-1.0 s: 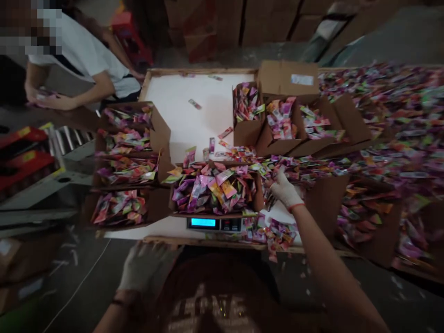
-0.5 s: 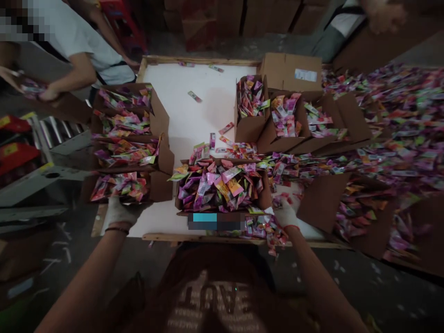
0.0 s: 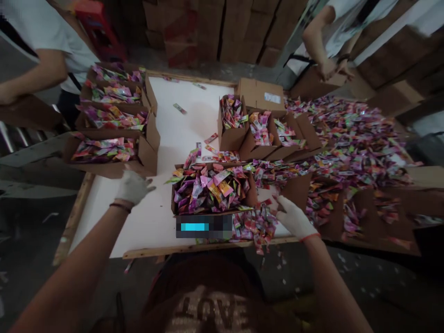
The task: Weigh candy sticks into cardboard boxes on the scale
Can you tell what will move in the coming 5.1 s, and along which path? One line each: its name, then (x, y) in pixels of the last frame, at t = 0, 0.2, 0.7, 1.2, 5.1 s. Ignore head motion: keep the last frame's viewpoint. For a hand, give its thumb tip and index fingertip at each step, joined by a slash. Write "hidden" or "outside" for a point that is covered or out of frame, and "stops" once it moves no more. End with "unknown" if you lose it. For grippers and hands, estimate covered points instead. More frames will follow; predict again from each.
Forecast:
small bunch of candy sticks: hidden hidden (294, 179) (238, 169) hidden
left hand: (141, 167)/(147, 171) (157, 199)/(161, 200) (152, 226)/(156, 225) (155, 219)/(156, 218) unknown
right hand: (271, 209)/(269, 201) (251, 180)/(248, 169) (291, 173)/(289, 167) (248, 164)/(244, 167) (244, 204)/(246, 197)

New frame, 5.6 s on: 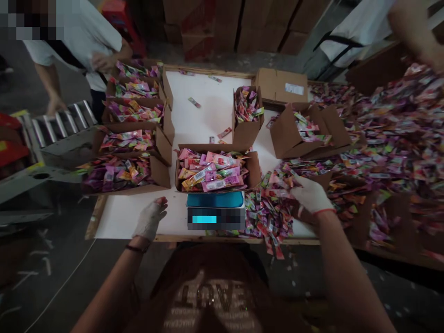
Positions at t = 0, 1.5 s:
left hand: (162, 198)/(163, 198) (172, 205)/(171, 205)
right hand: (290, 189)/(285, 189) (294, 181)/(289, 176)

